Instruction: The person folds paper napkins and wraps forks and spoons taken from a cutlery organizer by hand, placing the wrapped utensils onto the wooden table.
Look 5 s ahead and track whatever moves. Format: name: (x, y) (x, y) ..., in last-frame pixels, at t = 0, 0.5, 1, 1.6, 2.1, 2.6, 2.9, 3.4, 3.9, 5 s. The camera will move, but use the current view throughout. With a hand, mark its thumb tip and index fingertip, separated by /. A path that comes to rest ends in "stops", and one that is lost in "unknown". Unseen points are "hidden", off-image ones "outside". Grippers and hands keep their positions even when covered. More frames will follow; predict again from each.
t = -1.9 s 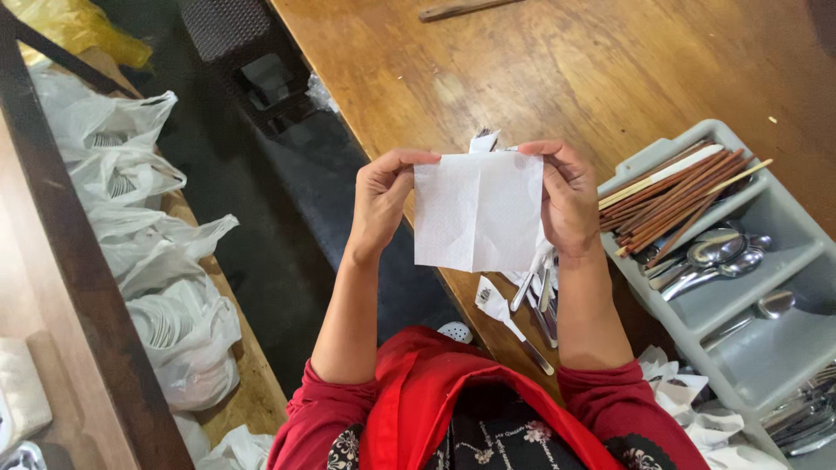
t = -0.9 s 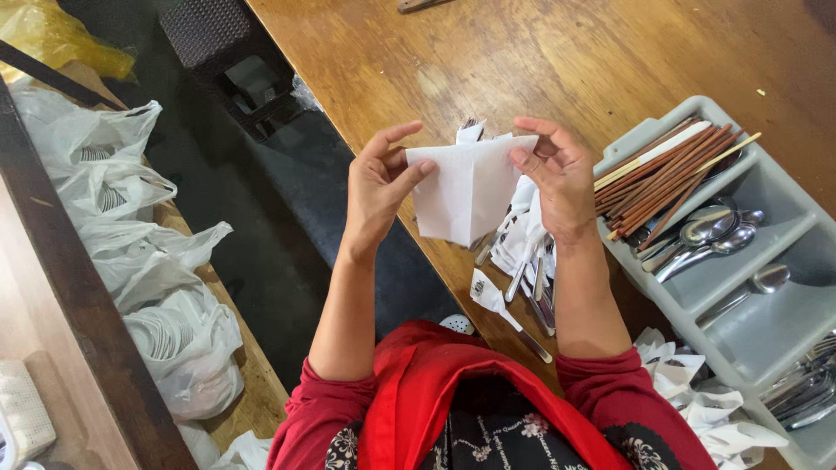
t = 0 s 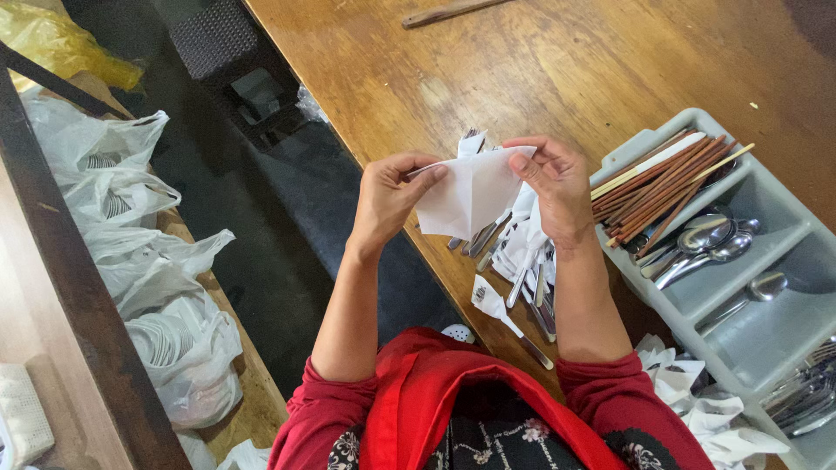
white paper napkin: (470, 191) (483, 157) (480, 133) (577, 150) (628, 178) (694, 232) (710, 264) (744, 284) (738, 286) (741, 240)
large steel spoon: hidden hidden hidden hidden hidden hidden outside outside (827, 378) hidden
steel spoon: hidden hidden hidden hidden hidden hidden hidden hidden outside (814, 396)
left hand: (443, 171)/(445, 165) (419, 156)/(415, 170) (445, 162)/(458, 143) (530, 193)/(542, 159) (577, 210)/(610, 206) (647, 259)/(669, 238) (671, 273)/(685, 267) (698, 293)/(713, 283) (698, 294)/(713, 283) (700, 251)/(708, 228)
right hand: (512, 161)/(509, 150) (522, 138)/(523, 130) (482, 209)/(464, 204) (559, 227)/(546, 222) (616, 226)/(632, 215) (681, 275)/(727, 261) (828, 385)/outside (806, 421)/(814, 431) (793, 392)/(802, 383) (805, 413)/(803, 420)

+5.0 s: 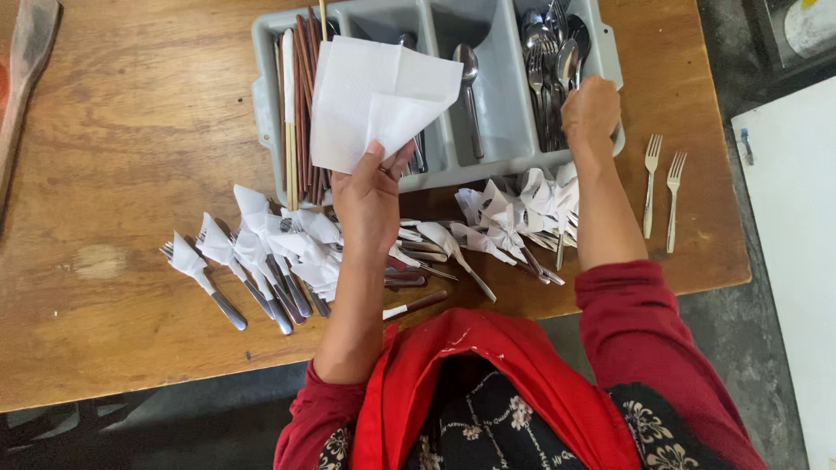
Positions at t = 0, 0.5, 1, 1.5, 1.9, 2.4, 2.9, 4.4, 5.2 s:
white paper napkin: (379, 102) (415, 110) (391, 107) (352, 103) (420, 101) (422, 109) (443, 115) (436, 146) (421, 143)
steel spoon: (568, 73) (547, 77) (472, 125) (663, 84) (640, 158) (641, 176) stops
round-bowled steel spoon: hidden hidden (569, 77) (569, 77) (569, 77) (574, 75) (604, 73) (445, 165) (443, 186)
left hand: (372, 143)/(359, 117) (407, 148)/(399, 122) (394, 149)/(388, 128) (352, 144)/(336, 118) (409, 144)/(401, 117) (413, 152)/(410, 125) (431, 154)/(427, 129) (385, 136)/(413, 113) (410, 147)/(415, 140)
right hand: (577, 90)/(581, 93) (552, 117)/(545, 105) (478, 161)/(475, 155) (643, 126)/(652, 109) (651, 166)/(660, 152) (573, 99)/(581, 98) (593, 112)/(592, 98) (462, 191)/(463, 176) (509, 153)/(508, 141)

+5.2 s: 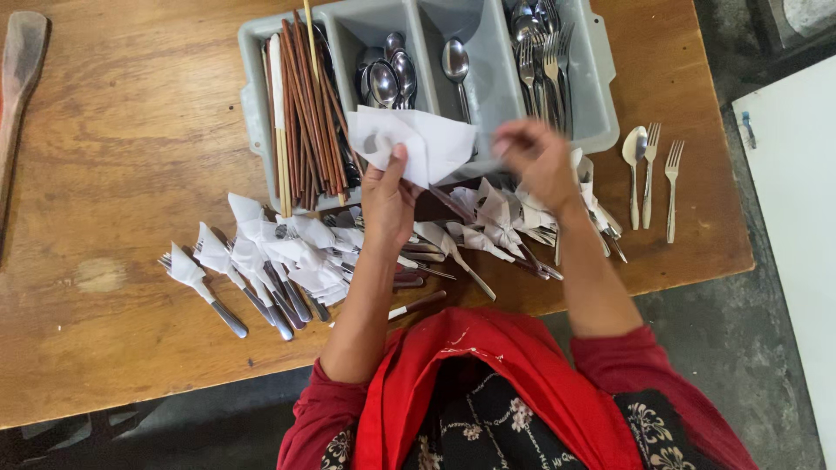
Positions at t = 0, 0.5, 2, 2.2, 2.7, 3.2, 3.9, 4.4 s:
white paper napkin: (411, 144) (416, 145) (438, 129) (412, 145) (428, 134) (417, 119) (428, 120) (438, 125)
round-bowled steel spoon: (431, 189) (434, 191) (463, 172) (456, 191) (464, 182) (453, 176) (458, 187) (464, 188)
steel fork: (564, 72) (566, 62) (467, 172) (465, 185) (467, 182) (456, 178) (460, 190) (463, 190)
left hand: (400, 148)/(405, 141) (394, 154)/(409, 146) (431, 143)/(435, 126) (428, 142)/(438, 126) (460, 170)/(473, 153) (441, 155)/(454, 152) (453, 162)/(467, 173) (456, 164)/(468, 172)
right hand: (502, 150)/(499, 137) (560, 100)/(568, 106) (487, 184)/(470, 160) (468, 194)/(471, 170) (478, 186)/(473, 168) (464, 187)/(462, 176) (467, 198)/(451, 211) (462, 198)/(458, 190)

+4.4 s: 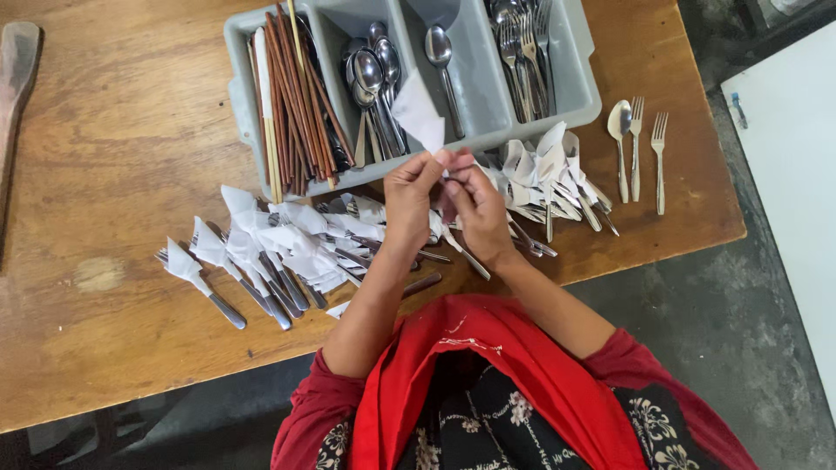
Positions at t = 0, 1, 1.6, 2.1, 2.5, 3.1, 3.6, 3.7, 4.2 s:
white paper napkin: (418, 114) (509, 156) (502, 161) stops
round-bowled steel spoon: (444, 174) (527, 196) hidden hidden hidden hidden hidden hidden hidden
steel fork: (447, 178) (530, 202) hidden hidden hidden hidden hidden hidden hidden
steel fork: (545, 47) (545, 47) (542, 38) (449, 79) (386, 78) stops
bunch of steel forks and spoons: (520, 57) (520, 57) (520, 57) (520, 57) (520, 57) (517, 22) (533, 31) (528, 40) (522, 48)
left hand: (440, 152)/(453, 160) (460, 171)/(468, 157) (404, 172)/(412, 157) (368, 161)/(375, 146) (369, 133)/(367, 118) (387, 130)/(377, 119) (398, 129)/(382, 106) (399, 135)/(385, 114) (415, 155)/(405, 136)
right hand: (448, 187)/(444, 179) (524, 201)/(533, 187) (550, 71)/(554, 65) (450, 71)/(454, 77) (425, 61)/(429, 58) (515, 71)/(544, 36) (543, 41)/(558, 35) (545, 33)/(558, 30) (570, 43)/(565, 41)

